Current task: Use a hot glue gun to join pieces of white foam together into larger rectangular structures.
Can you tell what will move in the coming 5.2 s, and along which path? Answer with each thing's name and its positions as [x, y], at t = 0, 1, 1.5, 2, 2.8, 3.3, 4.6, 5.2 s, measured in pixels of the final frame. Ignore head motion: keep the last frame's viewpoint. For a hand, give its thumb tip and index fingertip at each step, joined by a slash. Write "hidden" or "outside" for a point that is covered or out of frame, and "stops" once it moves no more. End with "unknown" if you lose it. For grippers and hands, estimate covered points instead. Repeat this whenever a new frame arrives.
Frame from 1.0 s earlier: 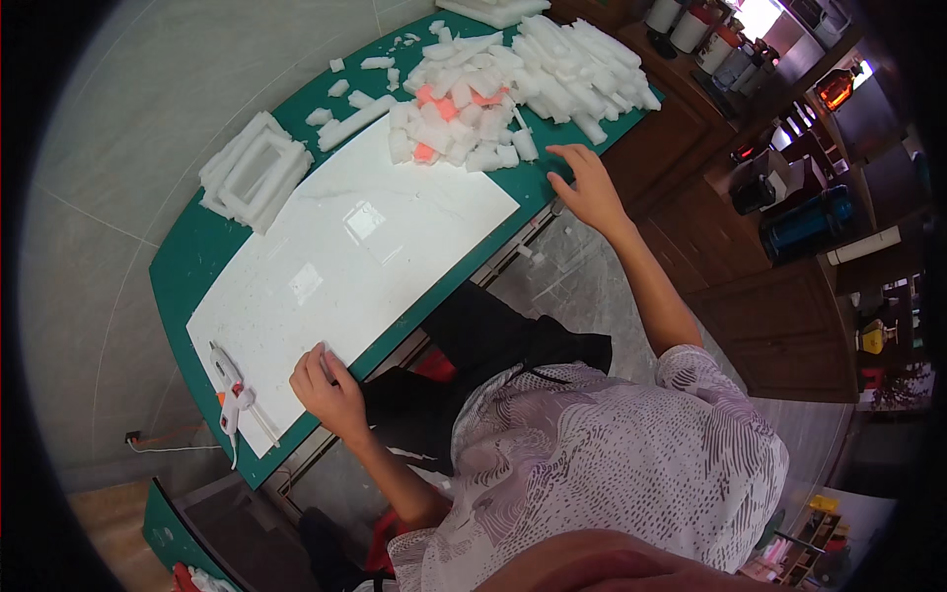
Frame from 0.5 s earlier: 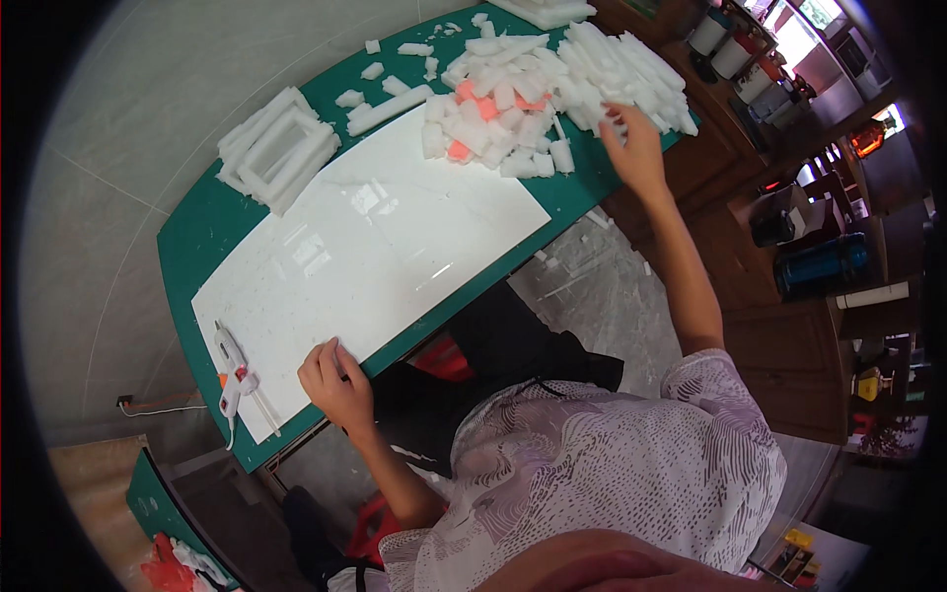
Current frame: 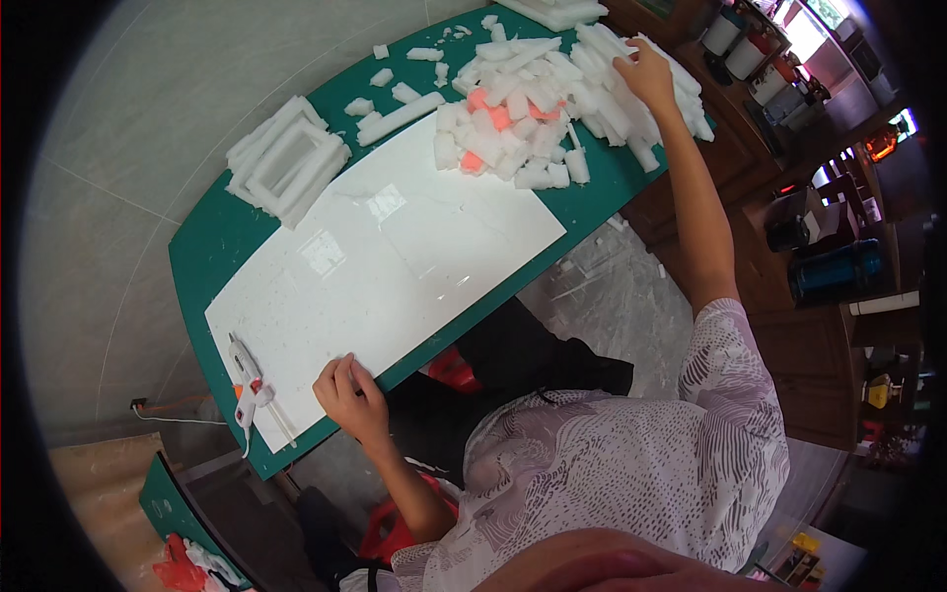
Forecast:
long white foam strip: hidden [619, 52] [635, 35] [651, 55] [639, 40] [650, 27] [677, 25] [666, 23]
long white foam strip: hidden hidden hidden hidden hidden hidden [667, 68] [635, 53]
right hand: [611, 56]/[627, 40] [619, 75]/[625, 56] [639, 48]/[653, 38] [619, 55]/[631, 43] [643, 61]/[654, 56] [657, 50]/[664, 44] [674, 50]/[690, 51] [669, 49]/[672, 53]

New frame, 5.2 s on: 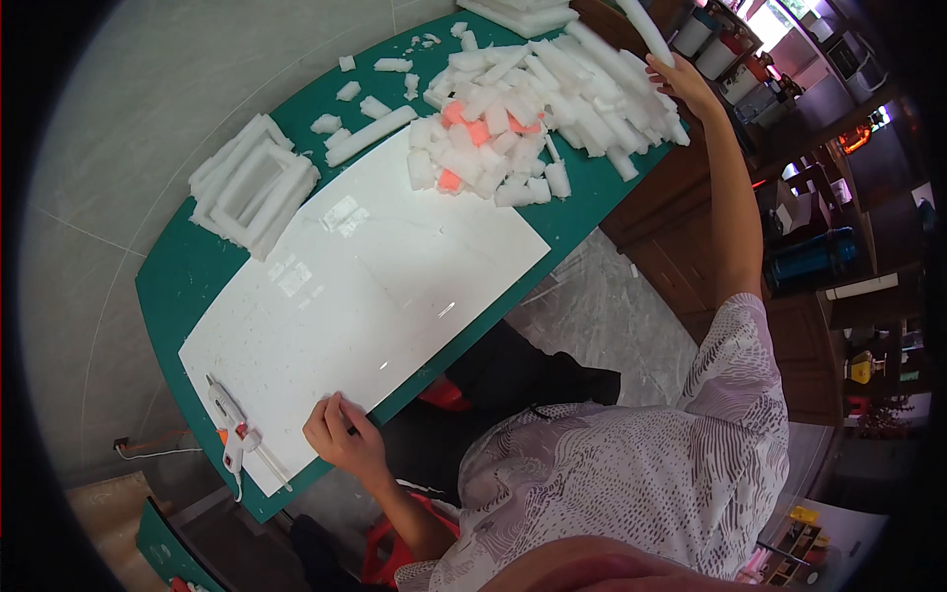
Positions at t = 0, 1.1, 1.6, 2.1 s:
long white foam strip: [645, 28] [686, 22] [408, 184] [361, 259]
long white foam strip: [613, 58] [637, 33] [371, 257] [354, 279]
left hand: [339, 401]/[334, 393] [340, 399]/[335, 389] [402, 306]/[345, 273] [385, 322]/[335, 293]
right hand: [648, 54]/[650, 58] [657, 55]/[670, 58] [440, 268]/[441, 245] [421, 302]/[413, 294]

